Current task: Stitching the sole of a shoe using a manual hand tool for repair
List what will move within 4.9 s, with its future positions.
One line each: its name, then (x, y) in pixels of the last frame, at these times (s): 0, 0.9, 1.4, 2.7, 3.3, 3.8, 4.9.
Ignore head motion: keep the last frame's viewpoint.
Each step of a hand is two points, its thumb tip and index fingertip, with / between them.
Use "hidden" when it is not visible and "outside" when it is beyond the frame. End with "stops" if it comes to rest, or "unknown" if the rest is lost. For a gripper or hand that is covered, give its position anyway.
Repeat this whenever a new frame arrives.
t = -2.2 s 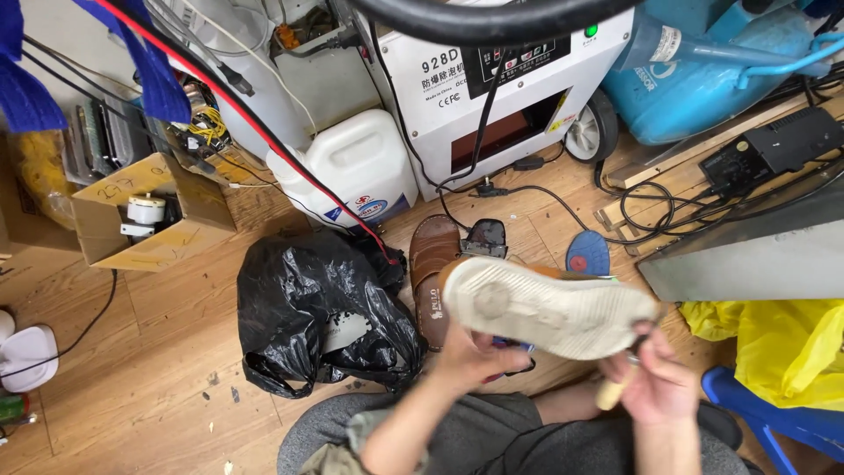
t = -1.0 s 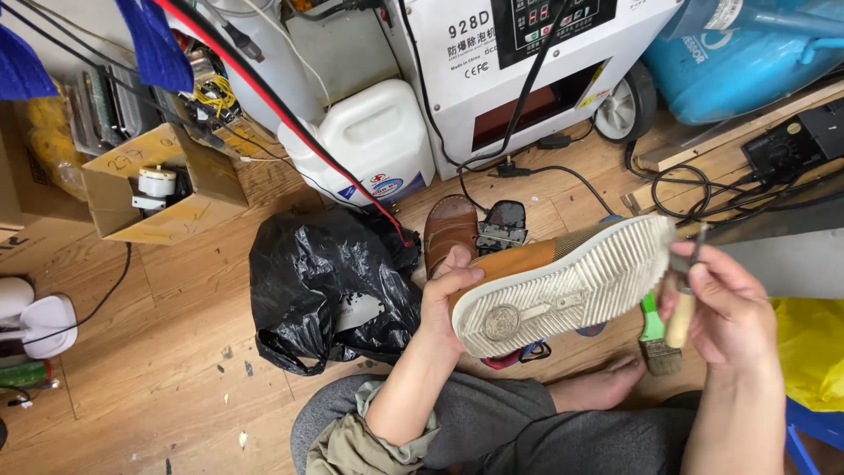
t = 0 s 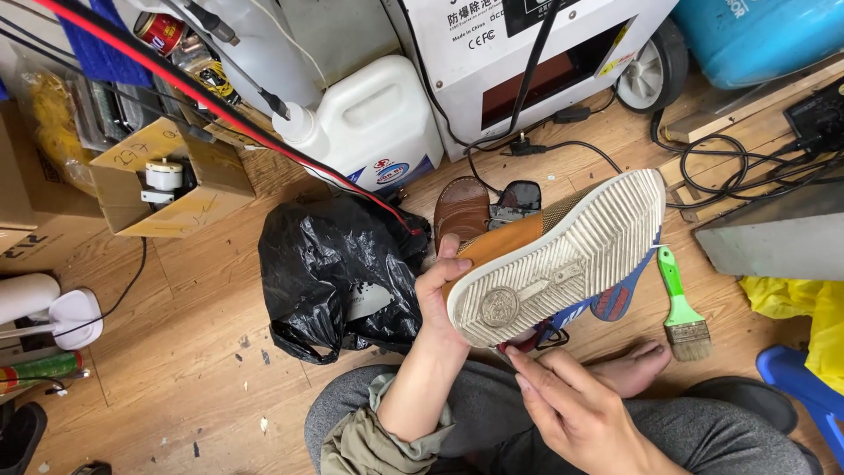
tan shoe with white ribbed sole: (557, 257) (552, 259) (568, 272) (546, 271) (552, 268) (555, 270) (542, 265)
stitching awl with pale wooden handle: (508, 355) (506, 357) (512, 365) (509, 361) (512, 362) (511, 358) (547, 362)
left hand: (463, 268)/(448, 263) (462, 271)/(447, 264) (481, 279)/(466, 272) (467, 273)/(452, 267) (468, 274)/(453, 266) (472, 278)/(457, 268) (457, 271)/(445, 262)
right hand: (525, 381)/(511, 350) (524, 387)/(510, 356) (523, 381)/(518, 369) (521, 379)/(519, 378) (527, 382)/(523, 372) (521, 377)/(517, 366) (564, 392)/(563, 390)

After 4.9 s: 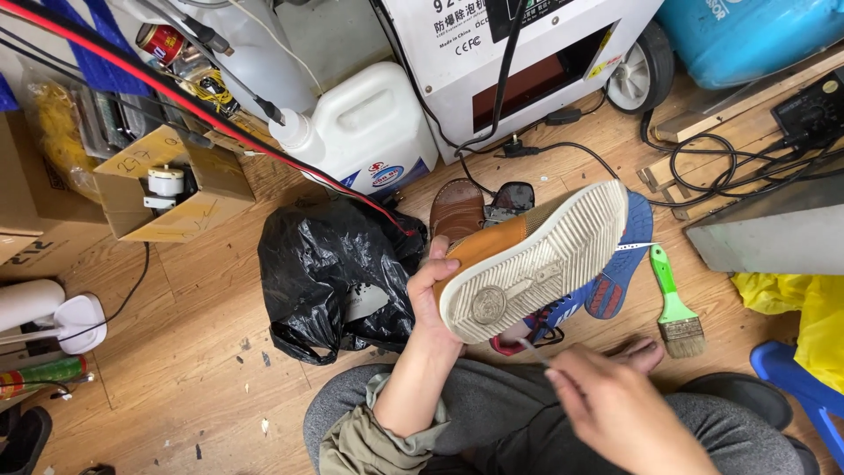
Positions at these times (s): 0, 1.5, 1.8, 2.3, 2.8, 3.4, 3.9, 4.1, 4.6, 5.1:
tan shoe with white ribbed sole: (534, 263) (520, 340) (528, 342) (539, 341) (594, 310) (587, 315) (588, 320) (586, 316) (572, 324) (601, 325)
stitching awl with pale wooden handle: (541, 358) (582, 323) (584, 330) (595, 325) (663, 307) (640, 300) (641, 307) (638, 302) (625, 301) (641, 308)
left hand: (451, 269)/(440, 261) (509, 301)/(501, 245) (522, 311)/(518, 254) (526, 306)/(519, 249) (579, 292)/(566, 226) (564, 286)/(553, 228) (575, 293)/(564, 234) (572, 288)/(563, 228) (563, 291)/(552, 237) (594, 299)/(583, 240)
right hand: (557, 386)/(557, 385) (590, 348)/(576, 325) (591, 352)/(590, 331) (609, 352)/(606, 328) (678, 330)/(670, 311) (655, 328)/(651, 310) (659, 337)/(655, 325) (650, 327)/(648, 319) (641, 324)/(638, 313) (652, 332)/(653, 329)

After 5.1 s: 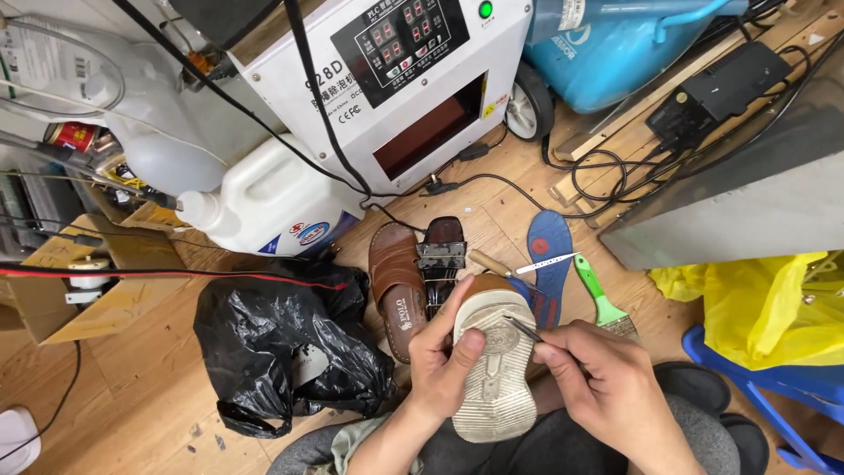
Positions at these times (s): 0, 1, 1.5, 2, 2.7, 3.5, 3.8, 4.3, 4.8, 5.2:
tan shoe with white ribbed sole: (496, 360) (487, 359) (486, 358) (474, 355) (472, 354) (473, 347) stops
stitching awl with pale wooden handle: (531, 335) (532, 337) (526, 333) (562, 323) (524, 333) (519, 341) (519, 340) (529, 346) stops
left hand: (483, 338)/(472, 281) (476, 341)/(468, 282) (473, 338)/(465, 281) (451, 323)/(441, 273) (449, 327)/(440, 273) (441, 338)/(441, 280) (441, 337)/(440, 280) (450, 342)/(450, 284) (454, 346)/(453, 287) (457, 345)/(454, 286)
right hand: (544, 357)/(543, 354) (544, 358)/(552, 355) (539, 355)/(547, 351) (572, 342)/(575, 339) (537, 358)/(532, 340) (549, 365)/(533, 348) (549, 368)/(532, 349) (546, 364)/(543, 358) (540, 368)/(541, 368) (540, 361)/(542, 365)

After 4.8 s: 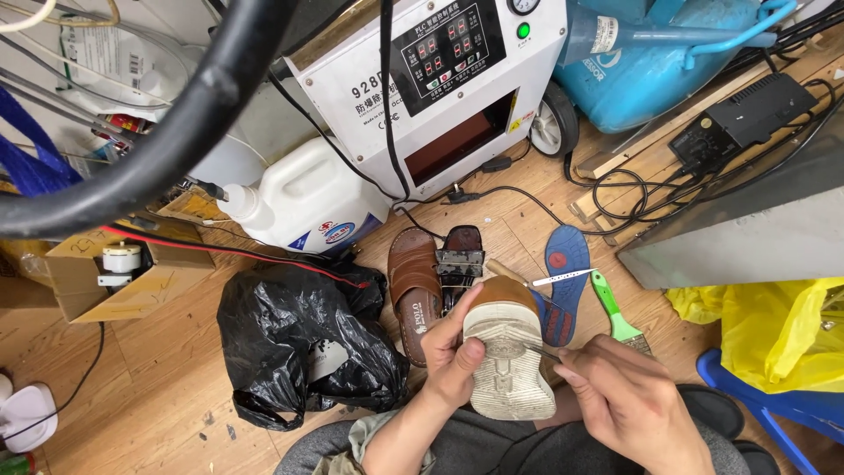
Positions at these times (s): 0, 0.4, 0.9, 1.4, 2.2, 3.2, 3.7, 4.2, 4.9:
tan shoe with white ribbed sole: (508, 351) (506, 349) (512, 357) (512, 360) (491, 375) (493, 382) (495, 386) stops
stitching awl with pale wooden handle: (550, 355) (550, 350) (549, 345) (551, 340) (564, 337) (561, 342) (556, 347) stops
left hand: (481, 345)/(482, 288) (485, 344)/(483, 288) (501, 347)/(496, 290) (505, 344)/(502, 286) (513, 362)/(510, 288) (518, 369)/(516, 295) (522, 374)/(524, 303) (530, 379)/(531, 307) (533, 376)/(531, 306)
right hand: (565, 372)/(566, 371) (565, 365)/(567, 369) (564, 359)/(564, 362) (567, 355)/(569, 358) (599, 358)/(581, 341) (597, 359)/(577, 350) (573, 355)/(578, 357) stops

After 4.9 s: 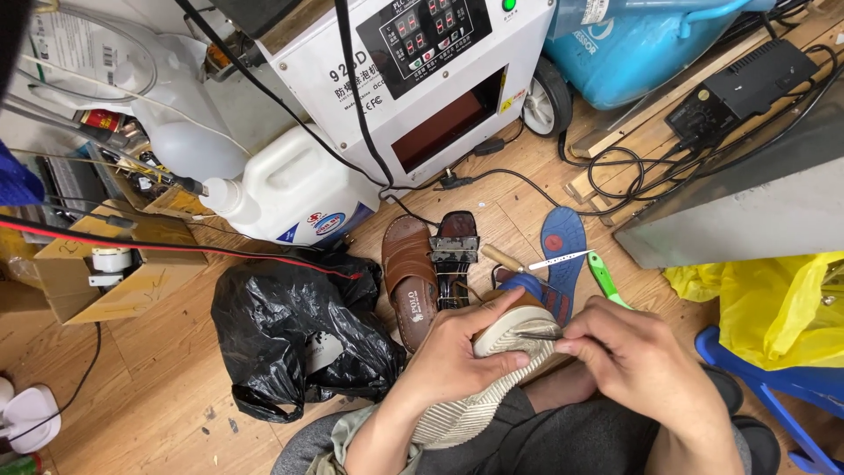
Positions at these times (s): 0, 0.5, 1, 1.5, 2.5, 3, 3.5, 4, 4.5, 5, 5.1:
stitching awl with pale wooden handle: (547, 338) (558, 334) (564, 331) (568, 333) (566, 332) (562, 331) (563, 334) (553, 333) (555, 338) (561, 333) (561, 333)
left hand: (525, 365)/(522, 294) (523, 362)/(520, 291) (515, 357)/(511, 284) (518, 362)/(517, 289) (516, 353)/(512, 279) (517, 354)/(513, 280) (519, 358)/(517, 286) (518, 355)/(516, 283) (523, 364)/(524, 292) (515, 356)/(514, 284) (515, 356)/(514, 283)
right hand: (565, 346)/(571, 346) (572, 345)/(580, 346) (578, 340)/(591, 342) (581, 343)/(592, 345) (584, 342)/(597, 346) (578, 341)/(594, 343) (580, 345)/(590, 346) (572, 343)/(584, 343) (570, 348)/(583, 349) (577, 343)/(591, 344) (575, 342)/(589, 343)

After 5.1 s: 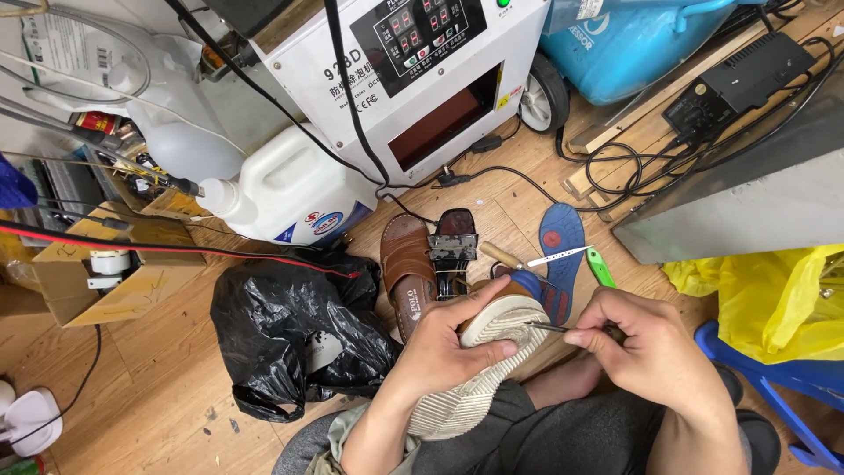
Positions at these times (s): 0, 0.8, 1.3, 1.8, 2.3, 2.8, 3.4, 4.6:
tan shoe with white ribbed sole: (484, 369) (488, 368) (488, 359) (494, 359) (488, 359) (508, 306) (511, 361) (499, 351)
stitching awl with pale wooden handle: (558, 330) (544, 326) (554, 337) (546, 338) (563, 329) (556, 366) (546, 333) (541, 339)
left hand: (512, 353)/(510, 280) (516, 350)/(506, 275) (512, 351)/(506, 281) (518, 355)/(513, 284) (512, 350)/(506, 277) (494, 321)/(456, 266) (459, 323)/(443, 264) (473, 335)/(467, 272)
right hand: (572, 339)/(586, 339) (561, 339)/(551, 326) (573, 342)/(565, 340) (566, 345)/(561, 343) (579, 335)/(576, 335) (542, 329)/(529, 329) (557, 349)/(555, 324) (555, 355)/(552, 351)

